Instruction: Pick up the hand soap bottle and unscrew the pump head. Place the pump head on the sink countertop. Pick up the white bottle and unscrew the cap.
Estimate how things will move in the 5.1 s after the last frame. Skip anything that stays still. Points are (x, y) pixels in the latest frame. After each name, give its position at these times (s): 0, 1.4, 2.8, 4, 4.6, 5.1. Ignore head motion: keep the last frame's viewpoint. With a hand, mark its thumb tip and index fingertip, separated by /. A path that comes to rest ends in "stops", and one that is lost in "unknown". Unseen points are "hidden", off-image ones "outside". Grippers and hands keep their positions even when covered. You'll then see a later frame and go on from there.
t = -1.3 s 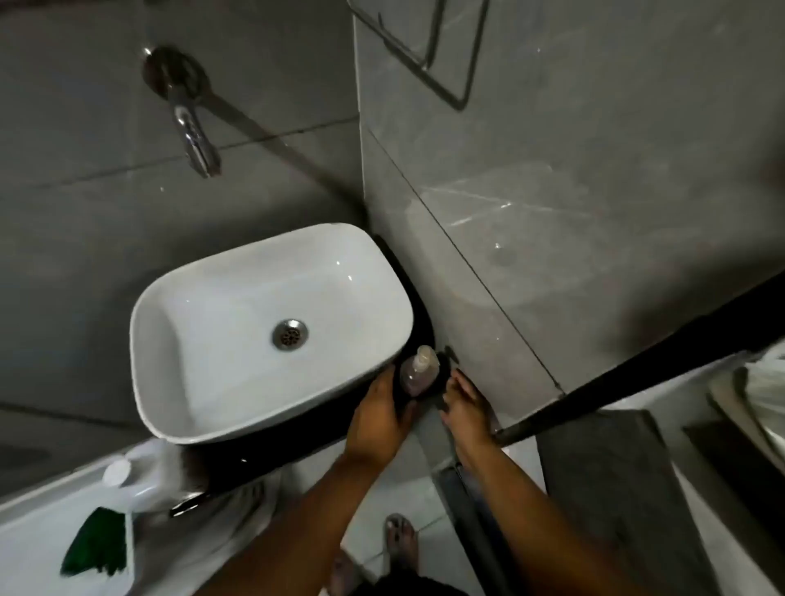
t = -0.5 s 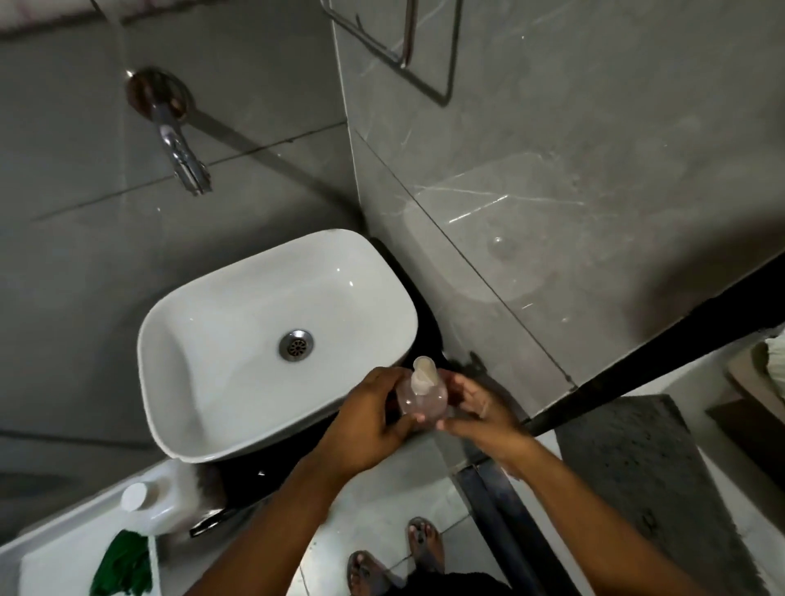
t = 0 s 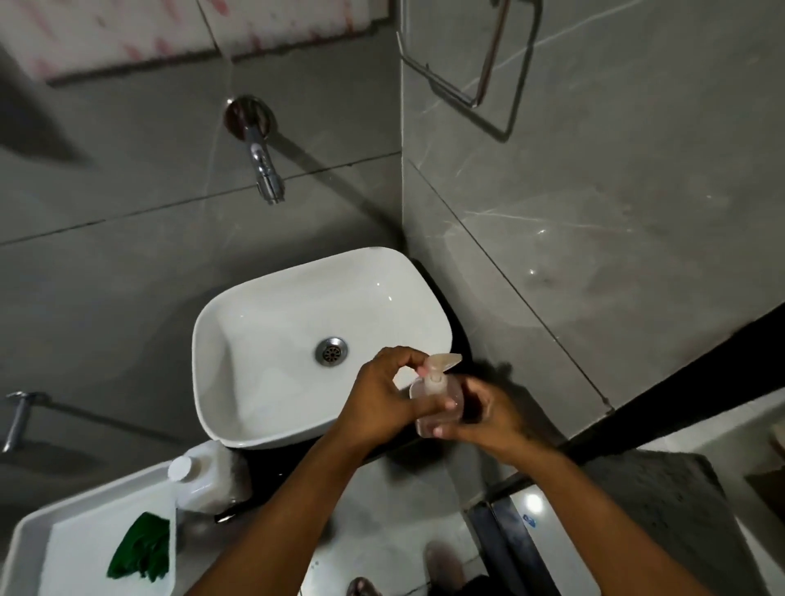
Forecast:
soap pump head with tube: (437, 371) (332, 449) stops
white plastic bottle: (211, 477) (211, 477) (211, 477) (211, 477) (197, 480) (202, 504)
left hand: (450, 397)/(434, 368) (340, 444)/(339, 443) (348, 441)/(345, 452) (384, 481)/(372, 469) (216, 505)/(184, 457) (229, 517)/(192, 469)
right hand: (429, 435)/(435, 382) (452, 439)/(444, 391) (454, 437)/(453, 394) (425, 461)/(427, 452) (210, 476)/(223, 480) (185, 495)/(186, 476)

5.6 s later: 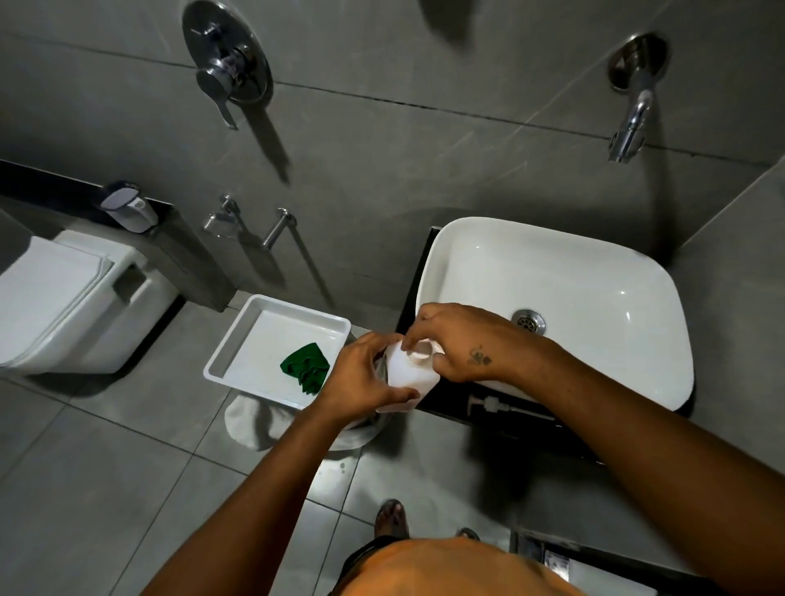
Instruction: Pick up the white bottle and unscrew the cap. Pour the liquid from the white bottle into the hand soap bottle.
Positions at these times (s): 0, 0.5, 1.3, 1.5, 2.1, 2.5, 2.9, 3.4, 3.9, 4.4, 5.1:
pink hand soap bottle: (647, 448) (647, 448) (647, 448) (647, 448) (647, 448) (647, 448) (655, 450) (651, 433) (642, 401) (642, 392) (639, 386)
white plastic bottle: (408, 374) (407, 378) (389, 386) (373, 397) (364, 402) (434, 402) (476, 405) (542, 363) (534, 320) (532, 302) (534, 292)
small white screw cap: (422, 349) (419, 354) (434, 347) (422, 381) (414, 380) stops
left hand: (419, 396)/(406, 340) (419, 398)/(401, 342) (398, 409)/(379, 357) (382, 421)/(364, 367) (371, 432)/(354, 374) (435, 437)/(436, 378) (473, 441)/(477, 382) (537, 399)/(547, 328) (523, 350)/(575, 293) (528, 340)/(586, 290) (535, 335)/(590, 287)
right hand: (426, 359)/(406, 344) (421, 366)/(392, 334) (434, 360)/(438, 354) (421, 390)/(425, 397) (428, 391)/(430, 390) (594, 450)/(627, 475) (615, 441)/(659, 451) (605, 446)/(665, 409) (590, 422)/(640, 368) (591, 414)/(637, 355) (589, 409)/(636, 352)

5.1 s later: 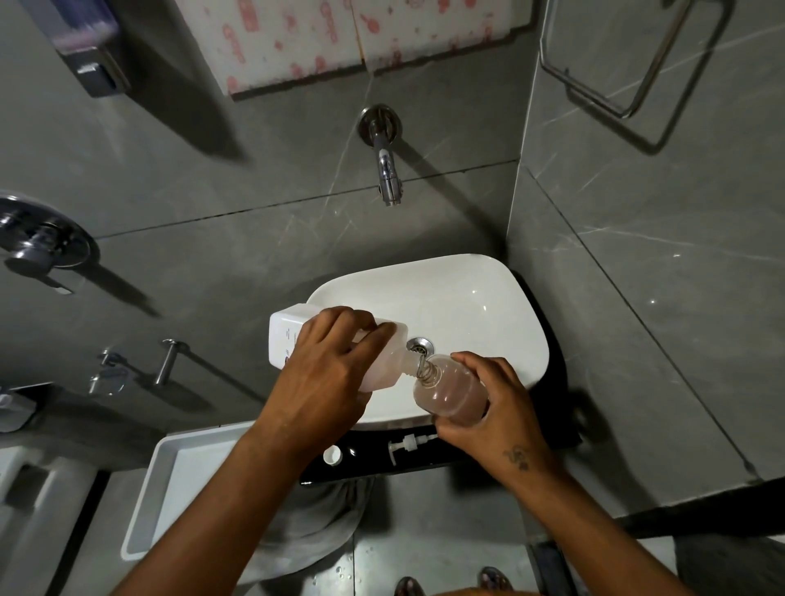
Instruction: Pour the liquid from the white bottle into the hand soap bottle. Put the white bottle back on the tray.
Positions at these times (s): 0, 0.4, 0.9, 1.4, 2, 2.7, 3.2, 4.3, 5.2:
pink hand soap bottle: (450, 388) (450, 388) (452, 387) (452, 387) (452, 386) (450, 384) (449, 382) (444, 380) (434, 411)
white plastic bottle: (343, 345) (342, 344) (340, 342) (338, 339) (335, 337) (334, 334) (335, 333) (370, 363) (282, 442)
left hand: (366, 380)/(382, 323) (365, 378)/(383, 321) (359, 374)/(381, 318) (361, 370)/(381, 315) (358, 370)/(377, 314) (360, 364)/(377, 313) (360, 365)/(377, 311) (380, 396)/(368, 335) (307, 438)/(263, 441)
right hand: (435, 423)/(451, 356) (437, 422)/(451, 354) (436, 421)/(451, 353) (437, 423)/(450, 356) (438, 422)/(452, 355) (437, 420)/(451, 355) (435, 417)/(450, 353) (430, 416)/(449, 356) (435, 444)/(450, 383)

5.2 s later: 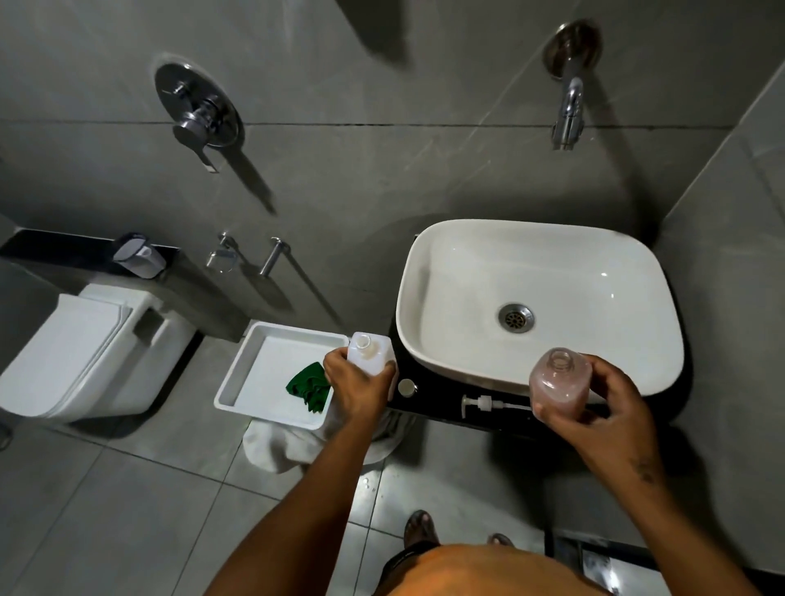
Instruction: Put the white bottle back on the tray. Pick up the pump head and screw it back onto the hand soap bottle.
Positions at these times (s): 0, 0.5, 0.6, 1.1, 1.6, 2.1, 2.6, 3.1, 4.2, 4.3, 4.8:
pink hand soap bottle: (559, 385) (567, 386) (575, 386) (614, 407) (622, 409) (599, 410) (595, 402) (583, 382) (594, 429) (605, 433) (609, 425)
soap pump head with tube: (486, 403) (486, 403) (486, 403) (513, 403) (492, 386) (554, 363) (592, 364) (591, 337) (590, 367) (597, 374) (614, 404)
left hand: (394, 364)/(354, 354) (408, 380)/(340, 368) (409, 401)/(343, 384) (485, 422)/(499, 402) (502, 402)/(495, 378) (554, 377)/(569, 354) (593, 393)/(596, 364) (596, 374)/(594, 338) (593, 399)/(603, 373) (597, 406)/(605, 378) (612, 454)/(621, 395)
right hand: (535, 415)/(570, 361) (538, 416)/(578, 365) (543, 415)/(584, 366) (579, 431)/(625, 385) (589, 431)/(632, 385) (566, 433)/(609, 381) (562, 422)/(602, 373) (553, 400)/(592, 356) (602, 445)/(564, 378) (607, 444)/(561, 380) (629, 437)/(614, 413)

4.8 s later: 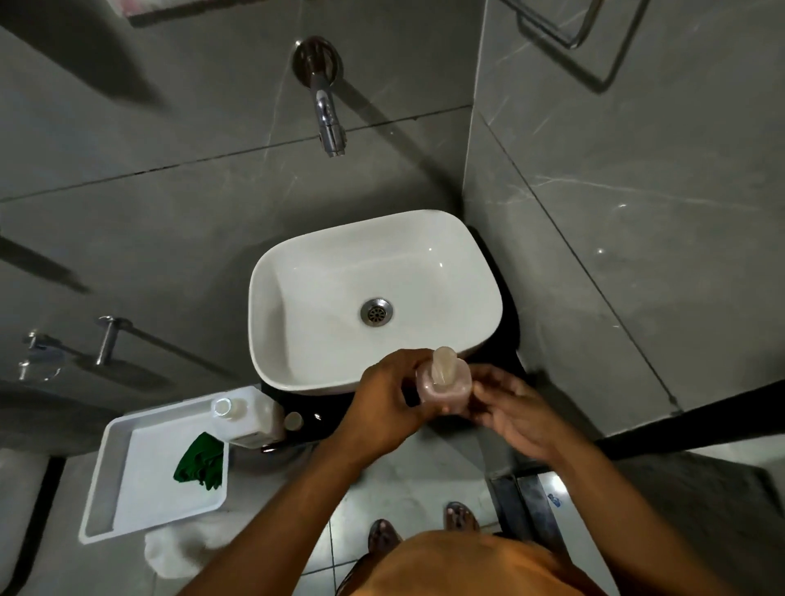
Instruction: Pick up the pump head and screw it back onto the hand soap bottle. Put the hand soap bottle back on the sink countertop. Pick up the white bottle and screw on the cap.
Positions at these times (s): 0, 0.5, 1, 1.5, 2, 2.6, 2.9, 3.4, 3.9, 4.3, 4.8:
pink hand soap bottle: (444, 386) (494, 379) (503, 369) stops
soap pump head with tube: (444, 366) (500, 366) (510, 355) (522, 354) stops
white plastic bottle: (245, 417) (245, 417) (245, 417) (245, 417) (245, 416) (262, 428) (300, 413) (325, 398) (330, 393) (332, 392) (330, 398)
small white screw cap: (293, 421) (293, 421) (293, 421) (293, 421) (291, 421) (303, 417) (318, 391) (324, 380) (332, 369) (319, 370) (319, 375)
left hand: (454, 409)/(444, 357) (492, 385)/(495, 358) (494, 381)/(491, 349) (324, 458)/(304, 439) (245, 455)/(217, 405) (274, 455)/(257, 407) (304, 444)/(285, 390) (332, 424)/(306, 376) (341, 417)/(310, 369) stops
right hand: (466, 388)/(456, 371) (507, 375)/(506, 364) (521, 374)/(521, 364) (367, 431)/(369, 422) (290, 441)/(300, 409) (318, 430)/(307, 412) (335, 399)/(313, 386) (337, 382)/(327, 379) (325, 385)/(350, 356) (319, 382)/(359, 344) (322, 389)/(328, 355)

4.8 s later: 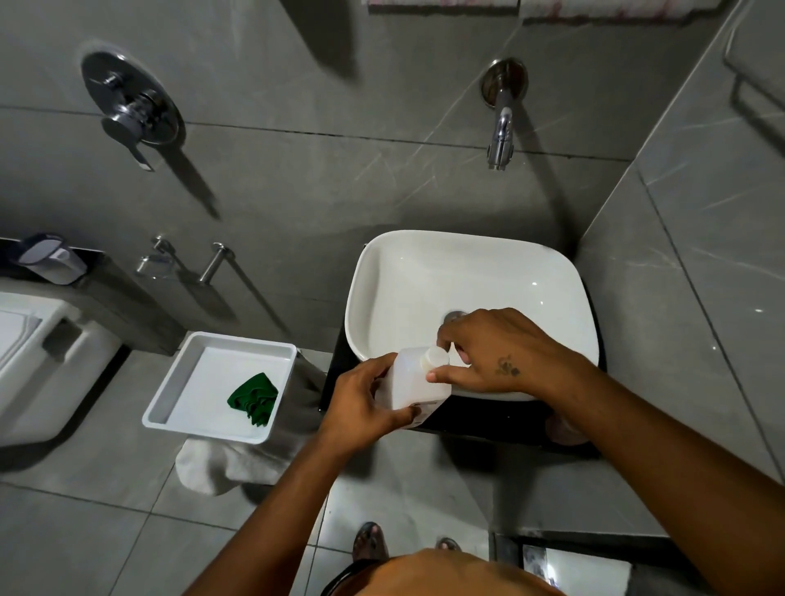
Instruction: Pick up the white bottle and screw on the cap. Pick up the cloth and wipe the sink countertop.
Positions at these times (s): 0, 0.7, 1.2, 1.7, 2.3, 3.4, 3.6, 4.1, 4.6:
white plastic bottle: (415, 385) (411, 387) (227, 388) (166, 380) (177, 381) stops
small white screw cap: (435, 359) (421, 358) (213, 370) (148, 367) (155, 370) (155, 370) (155, 370) hidden hidden
green cloth: (254, 398) (254, 398) (254, 398) (254, 398) (238, 400) (398, 436) (476, 435) (499, 422) (473, 415)
left hand: (418, 409)/(403, 355) (402, 412)/(388, 356) (223, 413)/(210, 378) (158, 400)/(157, 375) (198, 420)/(198, 410) (336, 358)/(334, 324) (413, 362)/(418, 322) (418, 365)/(418, 332) (413, 368)/(422, 337)
right hand: (428, 373)/(436, 345) (440, 353)/(416, 366) (245, 360)/(240, 364) (178, 364)/(183, 368) (234, 386)/(238, 365) (388, 447)/(403, 421) (467, 443)/(485, 426) (490, 423)/(510, 418) (470, 420)/(479, 410)

